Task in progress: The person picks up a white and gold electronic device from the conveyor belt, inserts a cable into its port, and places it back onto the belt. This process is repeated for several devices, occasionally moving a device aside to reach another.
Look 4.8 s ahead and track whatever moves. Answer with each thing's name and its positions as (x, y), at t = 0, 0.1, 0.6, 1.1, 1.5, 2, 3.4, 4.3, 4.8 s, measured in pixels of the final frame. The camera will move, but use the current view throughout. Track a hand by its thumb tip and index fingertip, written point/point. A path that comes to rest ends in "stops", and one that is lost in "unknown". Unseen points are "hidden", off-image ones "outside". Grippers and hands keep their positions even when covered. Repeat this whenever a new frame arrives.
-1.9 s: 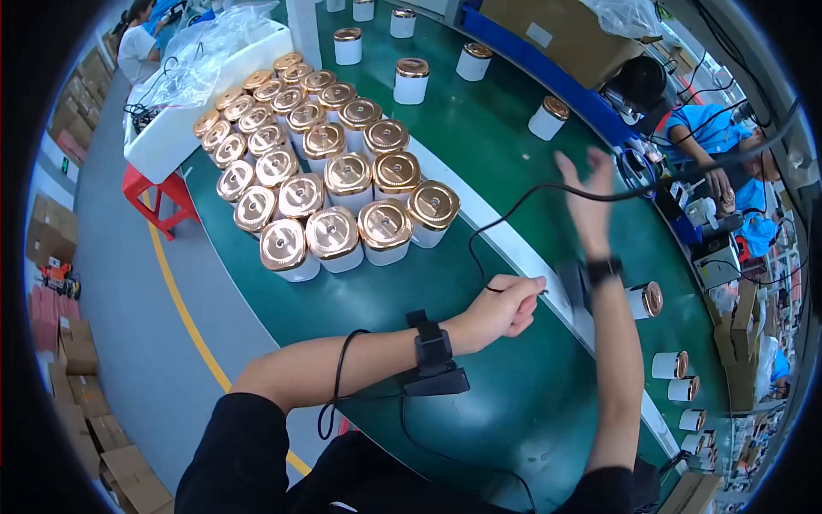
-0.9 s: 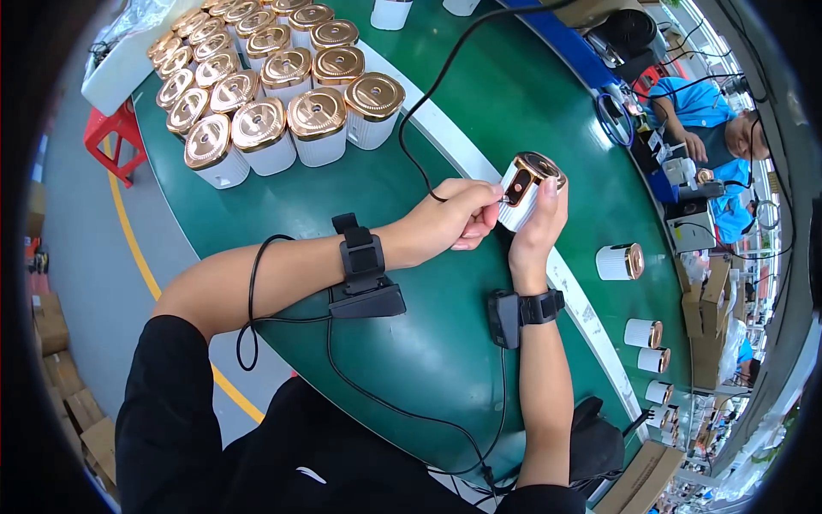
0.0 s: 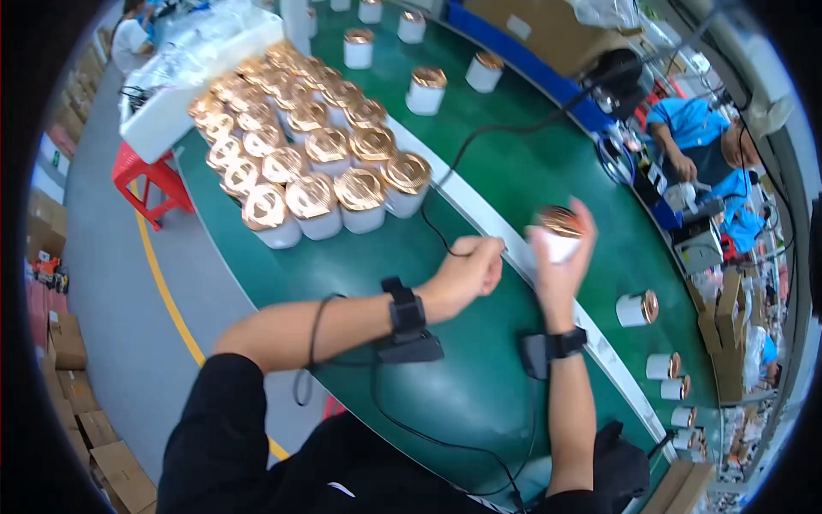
black charging cable: (448, 173) (452, 185) (456, 190) (443, 160) (438, 155) (439, 153) (449, 165) (388, 153) (400, 113)
white device with gold top: (556, 234) (609, 244) (668, 351) stops
white device with gold top: (426, 90) (426, 90) (426, 90) (535, 224) (540, 247) (543, 250) (655, 324) stops
white device with gold top: (484, 71) (484, 71) (484, 71) (484, 71) (484, 71) (484, 71) (532, 203) (537, 245) (587, 239)
left hand: (499, 237)/(486, 265) (504, 245)/(488, 269) (493, 224)/(472, 251) (487, 220)/(471, 250) (503, 242)/(481, 264) (502, 241)/(482, 261) (490, 230)/(469, 255) (497, 232)/(476, 256) (480, 213)/(461, 237)
right hand: (550, 226)/(580, 207) (605, 230)/(626, 230) (448, 93)/(474, 75) (553, 209)/(542, 192) (532, 226)/(537, 203) (518, 228)/(533, 204) (544, 196)/(528, 180) (513, 228)/(529, 199) (555, 213)/(567, 207)

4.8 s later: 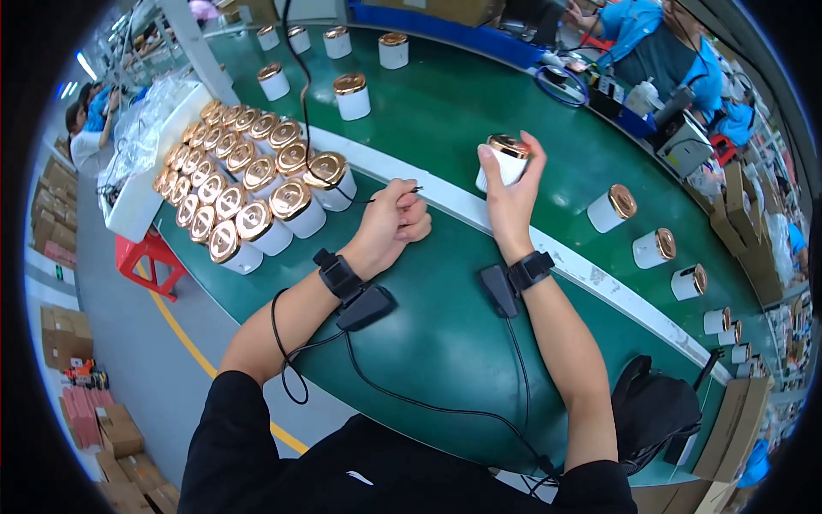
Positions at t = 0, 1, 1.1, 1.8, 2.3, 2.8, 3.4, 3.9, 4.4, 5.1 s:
black charging cable: (306, 122) (376, 150) (363, 145) (327, 149) (340, 139) (389, 157) (382, 150) (333, 141) (341, 141) (348, 127)
white device with gold top: (503, 162) (603, 235) stops
white device with gold top: (351, 95) (439, 114) (464, 146) (463, 185) (471, 169) (577, 195) stops
white device with gold top: (393, 50) (393, 50) (393, 50) (393, 50) (393, 50) (393, 50) (490, 161) (473, 187) (464, 187) (463, 158)
left hand: (412, 180)/(399, 207) (415, 175)/(412, 205) (414, 174)/(411, 206) (434, 185)/(419, 225) (431, 184)/(424, 217) (434, 186)/(453, 204) (428, 178)/(434, 207) (431, 190)/(418, 214) (442, 188)/(423, 216) (425, 177)/(411, 210)
right hand: (485, 153)/(502, 144) (428, 91)/(418, 96) (463, 122)/(447, 127) (449, 178)/(463, 149) (464, 162)/(497, 123) (436, 83)/(460, 63) (481, 140)/(466, 130) (464, 173)/(469, 151) (463, 177)/(468, 154) (484, 157)/(505, 134)

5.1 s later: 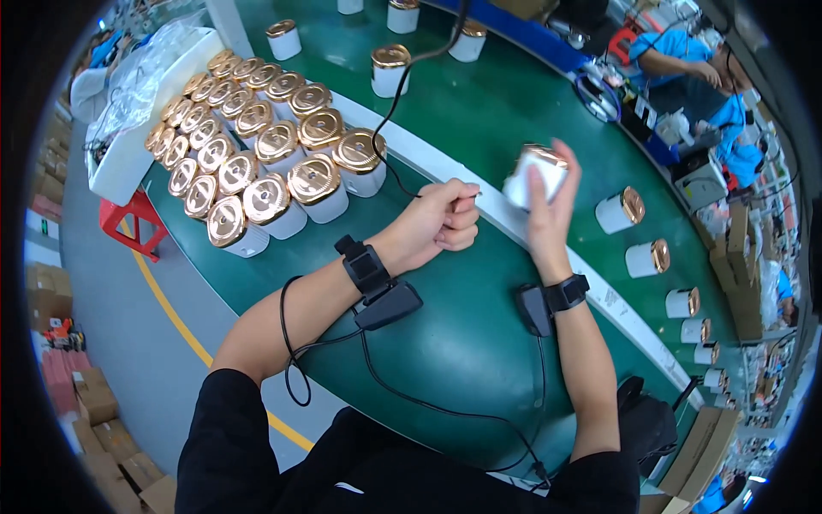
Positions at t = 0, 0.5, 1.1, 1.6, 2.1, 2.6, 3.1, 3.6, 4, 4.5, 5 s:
black charging cable: (393, 105) (429, 133) (412, 123) (392, 132) (408, 113) (426, 131) (427, 144) (394, 122) (390, 134) (388, 118) (420, 130)
white device with gold top: (537, 177) (595, 207) stops
white device with gold top: (390, 71) (390, 71) (518, 179) (519, 194) (505, 190) (585, 180) stops
white device with gold top: (467, 41) (467, 41) (467, 41) (467, 41) (467, 41) (467, 41) (497, 117) (505, 183) (504, 186) (539, 161) (581, 175)
white device with gold top: (403, 14) (403, 14) (403, 14) (403, 14) (403, 14) (403, 14) (403, 14) (403, 14) (403, 14) (403, 14) (508, 57)
left hand: (471, 179)/(452, 212) (478, 191)/(460, 215) (481, 188)/(465, 215) (486, 195)/(473, 222) (480, 189)/(465, 214) (474, 181)/(458, 211) (463, 177)/(455, 207) (474, 183)/(462, 213) (479, 189)/(467, 218) (469, 182)/(450, 209) (460, 175)/(439, 206)
right hand: (534, 167)/(556, 146) (438, 78)/(460, 53) (540, 168)/(523, 151) (505, 184)/(523, 152) (504, 173)/(524, 143) (509, 100)/(542, 91) (527, 108)/(498, 105) (508, 171)/(515, 143) (492, 176)/(513, 146) (523, 149)/(547, 127) (494, 65)/(530, 63)

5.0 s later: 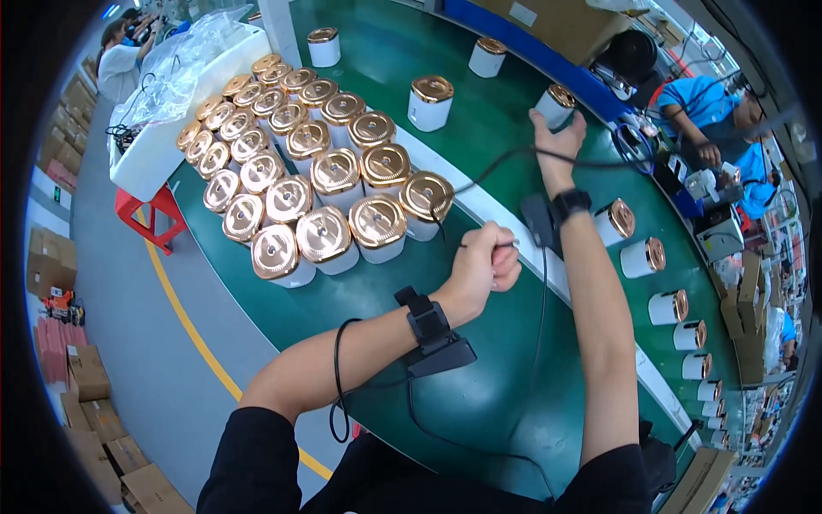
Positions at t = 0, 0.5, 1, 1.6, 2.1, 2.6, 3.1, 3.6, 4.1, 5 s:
black charging cable: (475, 181) (462, 193) (433, 162) (441, 172) (458, 191) (498, 179) (486, 174) (438, 166) (456, 169) (446, 168)
white device with gold top: (556, 107) (525, 188) (578, 275) (574, 277) (563, 263) (592, 213) (653, 293) stops
white device with gold top: (430, 103) (430, 103) (430, 103) (430, 103) (430, 103) (430, 103) (549, 215) (581, 275) (581, 266) (574, 257)
left hand: (510, 232)/(488, 261) (483, 225)/(466, 257) (520, 244)/(496, 271) (523, 246)/(508, 276) (522, 232)/(506, 260) (521, 236)/(507, 261) (510, 236)/(494, 265) (518, 243)/(507, 275) (519, 242)/(513, 273) (522, 242)/(516, 279)
right hand: (539, 112)/(573, 112) (559, 186)/(530, 168) (552, 237)/(559, 207) (542, 241)/(560, 208) (546, 228)/(562, 204) (581, 191)/(604, 183) (555, 190)/(532, 174) (566, 237)/(553, 209) (593, 231)/(557, 214) (583, 237)/(547, 221)

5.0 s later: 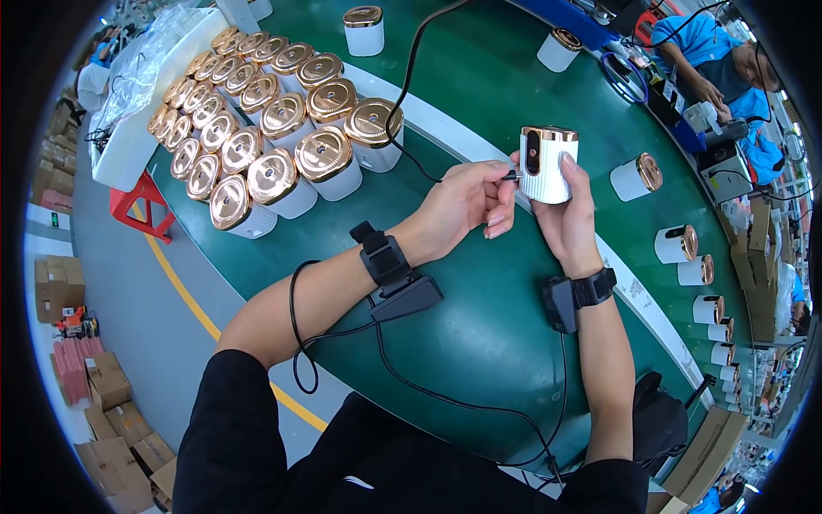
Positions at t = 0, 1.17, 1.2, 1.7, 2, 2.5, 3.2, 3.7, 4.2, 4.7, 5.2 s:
black charging cable: (403, 90) (432, 94) (433, 92) (441, 91) (434, 98) (437, 79) (413, 93) (400, 112) (428, 94) (456, 100) (429, 84)
white device with gold top: (547, 163) (526, 171) (526, 171) (628, 176) (609, 144) (673, 250) stops
white device with gold top: (559, 49) (559, 49) (559, 49) (559, 49) (559, 49) (624, 83) (544, 174) (539, 173) (578, 149) (633, 168) (633, 168)
white device with gold top: (363, 30) (363, 30) (363, 30) (363, 30) (363, 30) (363, 30) (363, 30) (363, 30) (363, 30) (363, 30) (538, 175)
left hand: (498, 162)/(494, 203) (510, 167)/(491, 200) (511, 168)/(492, 200) (500, 166)/(477, 194) (504, 168)/(478, 198) (508, 167)/(484, 198) (511, 173)/(493, 206) (508, 170)/(499, 212) (493, 161)/(477, 191) (491, 164)/(471, 191) (497, 158)/(476, 190)
right hand: (570, 155)/(530, 141) (546, 169)/(534, 148) (547, 168)/(534, 148) (625, 171)/(656, 164) (613, 146)/(641, 133) (602, 72)/(649, 99) (549, 166)/(551, 139) (530, 171)/(553, 136) (596, 130)/(609, 119) (506, 96)/(535, 71) (543, 162)/(546, 131)

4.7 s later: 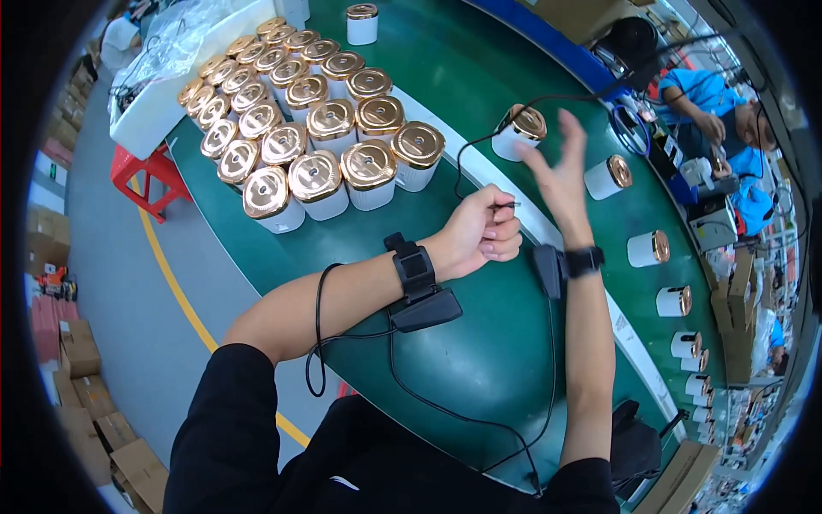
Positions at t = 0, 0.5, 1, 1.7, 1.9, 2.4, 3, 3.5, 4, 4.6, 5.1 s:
black charging cable: (488, 136) (469, 118) (446, 120) (475, 107) (478, 129) (495, 148) (491, 147) (444, 120) (433, 119) (455, 109) hidden
white device with gold top: (519, 132) (549, 208) (554, 210) (551, 208) (576, 190) (605, 173) stops
white device with gold top: (362, 23) (362, 23) (362, 23) (362, 23) (362, 23) (362, 23) (518, 119) (556, 196) (554, 197) (603, 169) (653, 210)
left hand: (510, 198)/(490, 220) (517, 194)/(495, 219) (525, 199)/(505, 227) (534, 205)/(511, 232) (522, 202)/(501, 226) (515, 202)/(488, 220) (517, 195)/(490, 220) (518, 188)/(500, 217) (514, 184)/(495, 219) (510, 180)/(492, 212) (497, 175)/(480, 203)
right hand: (530, 140)/(557, 120) (555, 202)/(559, 174) (543, 206)/(569, 172) (556, 193)/(559, 172) (577, 175)/(593, 164) (456, 61)/(480, 41) (566, 139)/(542, 123) (543, 183)/(552, 157) (535, 185)/(548, 156) (584, 153)/(607, 149) (587, 166)/(610, 164)

